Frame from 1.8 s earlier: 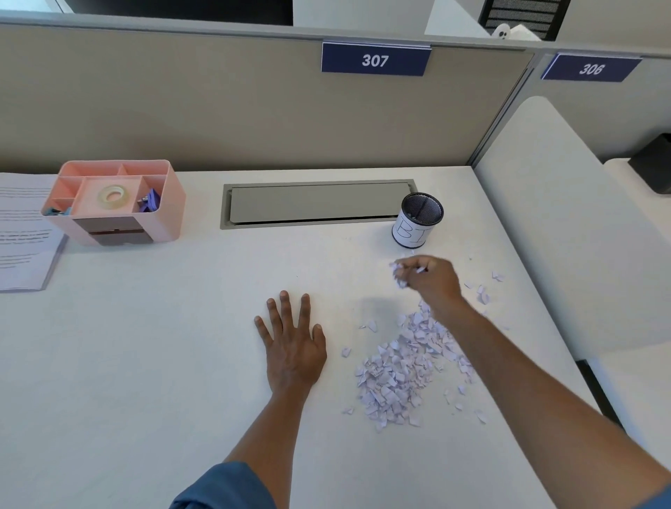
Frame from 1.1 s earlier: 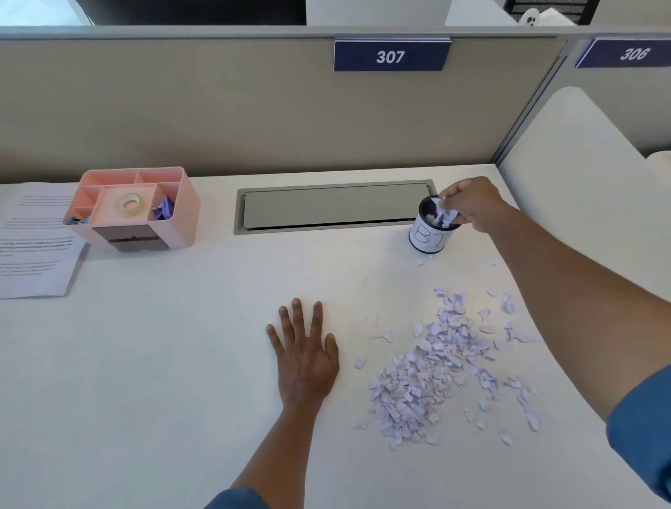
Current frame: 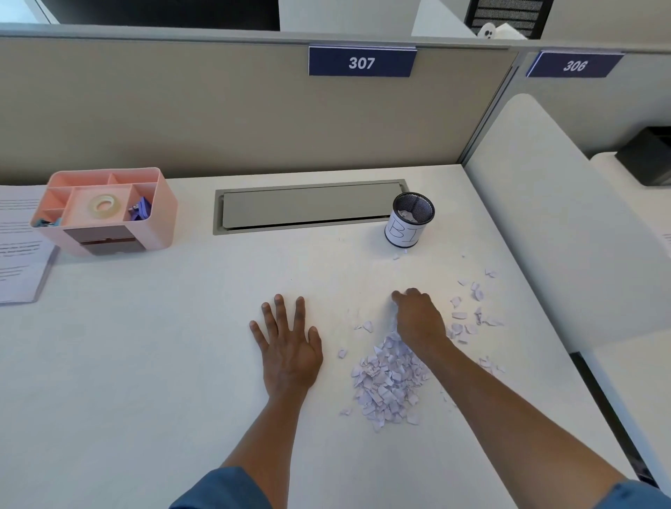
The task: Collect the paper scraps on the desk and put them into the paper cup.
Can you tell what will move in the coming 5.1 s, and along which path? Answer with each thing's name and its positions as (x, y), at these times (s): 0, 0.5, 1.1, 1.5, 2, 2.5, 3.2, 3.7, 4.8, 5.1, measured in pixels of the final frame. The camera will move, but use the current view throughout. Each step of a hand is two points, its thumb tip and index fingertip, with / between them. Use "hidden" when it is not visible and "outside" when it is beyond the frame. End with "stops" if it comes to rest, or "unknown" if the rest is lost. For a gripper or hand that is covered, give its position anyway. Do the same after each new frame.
pile of paper scraps: (391, 376) (391, 376) (391, 376) (391, 376) (391, 376) (379, 398) (388, 380) stops
bunch of paper scraps: hidden (403, 296) (422, 203) (409, 212) hidden hidden hidden hidden hidden hidden
bunch of paper scraps: hidden hidden hidden hidden hidden hidden (390, 313) (411, 209) (410, 214) hidden
right hand: (410, 314)/(399, 296) (410, 292)/(398, 290) (428, 195)/(423, 189) (431, 196)/(418, 192) (392, 300)/(389, 285) (352, 344)/(350, 319) (383, 305)/(382, 301) (408, 208)/(409, 201) (426, 264)/(414, 252) (412, 276)/(400, 260)

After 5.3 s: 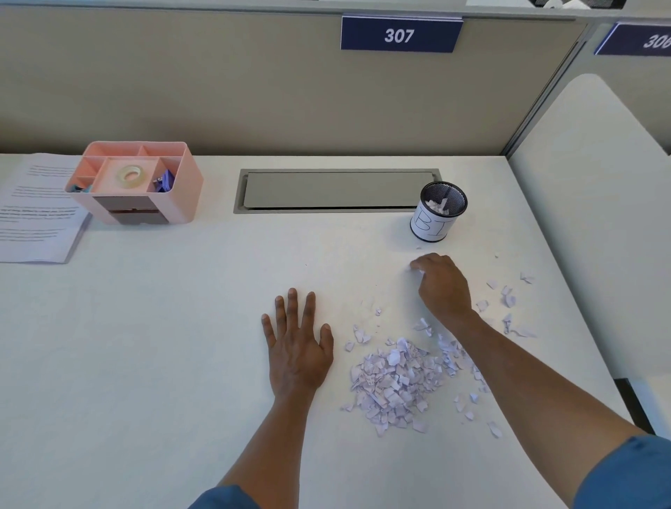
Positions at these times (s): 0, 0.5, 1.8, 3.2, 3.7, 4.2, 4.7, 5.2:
pile of paper scraps: (396, 380) (396, 380) (396, 380) (393, 372) (395, 368) stops
bunch of paper scraps: hidden hidden hidden hidden hidden hidden (435, 336) (456, 251)
right hand: (435, 278)/(417, 265) (417, 291)/(405, 266) (469, 286)/(469, 274) (446, 348)/(434, 304) (488, 386)/(492, 360) (444, 346)/(429, 324) (441, 343)/(436, 343) (463, 257)/(463, 255)

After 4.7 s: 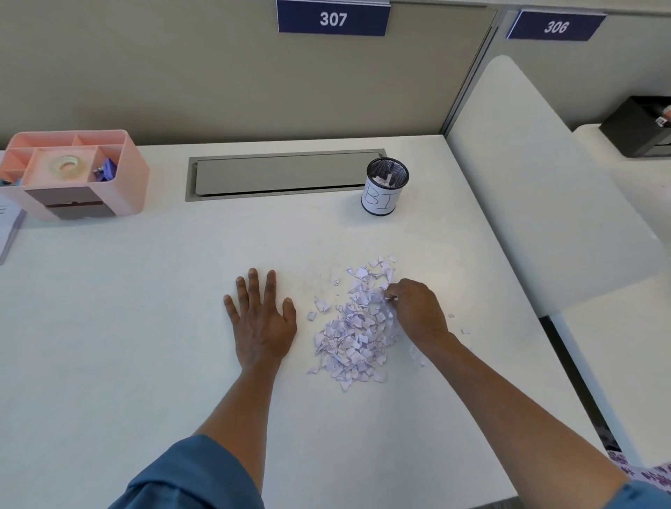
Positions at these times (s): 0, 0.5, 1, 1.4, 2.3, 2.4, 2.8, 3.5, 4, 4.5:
bunch of paper scraps: (389, 297) (399, 216) (383, 167) (381, 177) hidden hidden hidden hidden hidden hidden
right hand: (395, 303)/(391, 303) (406, 222)/(406, 220) (395, 167)/(386, 168) (403, 161)/(390, 160) (411, 320)/(414, 299) (423, 321)/(424, 296) (448, 348)/(450, 329) (424, 370)/(418, 354) (415, 334)/(403, 314) (431, 323)/(422, 295)

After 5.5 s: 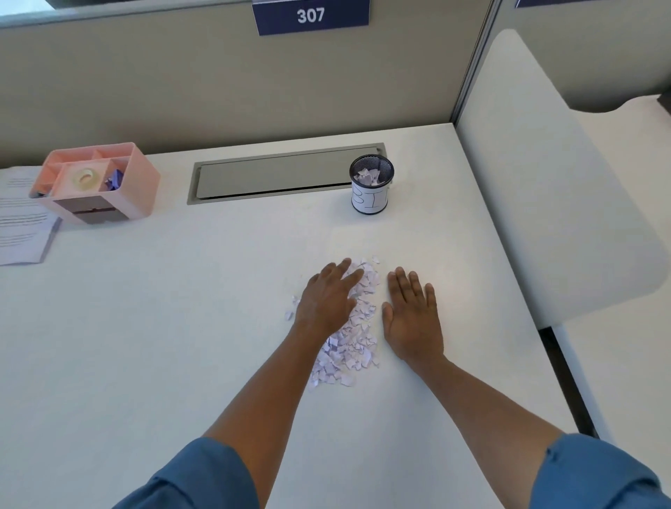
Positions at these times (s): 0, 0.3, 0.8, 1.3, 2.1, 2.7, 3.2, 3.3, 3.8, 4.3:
bunch of paper scraps: hidden (351, 283) (350, 249) (370, 161) (369, 172) hidden hidden hidden hidden hidden
bunch of paper scraps: hidden hidden hidden hidden hidden hidden (333, 306) (332, 301) (351, 223) (374, 176)
left hand: (351, 296)/(358, 268) (333, 287)/(347, 281) (343, 240)/(355, 237) (360, 154)/(372, 151) (330, 186)/(347, 181) (346, 297)/(341, 273) (314, 304)/(332, 301) (314, 298)/(333, 295) (346, 218)/(358, 221) (370, 170)/(375, 168)

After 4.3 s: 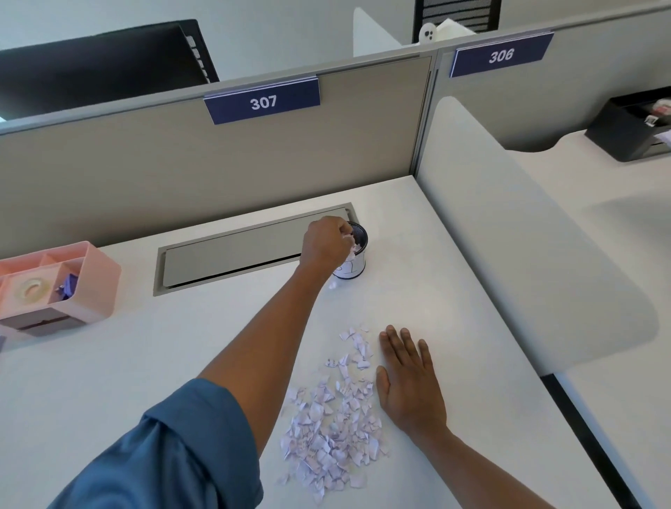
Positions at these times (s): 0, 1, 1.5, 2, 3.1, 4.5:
bunch of paper scraps: hidden hidden hidden (329, 421) (342, 245) (342, 244)
left hand: (345, 241)/(349, 238) (297, 329)/(296, 318) (336, 421)/(318, 372) (311, 426)/(325, 415) (330, 252)/(338, 246) (320, 259)/(325, 250)

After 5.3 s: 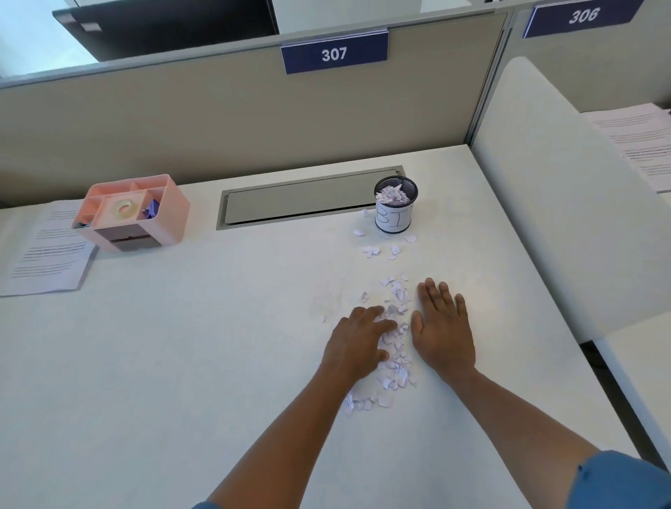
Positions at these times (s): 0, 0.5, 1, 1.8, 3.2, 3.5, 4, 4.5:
bunch of paper scraps: hidden (377, 310) (382, 213) (404, 197) (396, 194) hidden hidden hidden
bunch of paper scraps: hidden hidden hidden hidden hidden (402, 309) (387, 326) (384, 291)
left hand: (381, 345)/(391, 320) (369, 303)/(378, 303) (384, 218)/(386, 215) (396, 196)/(401, 195) (381, 278)/(386, 261) (404, 309)/(409, 286) (372, 320)/(381, 315) (373, 285)/(381, 288)

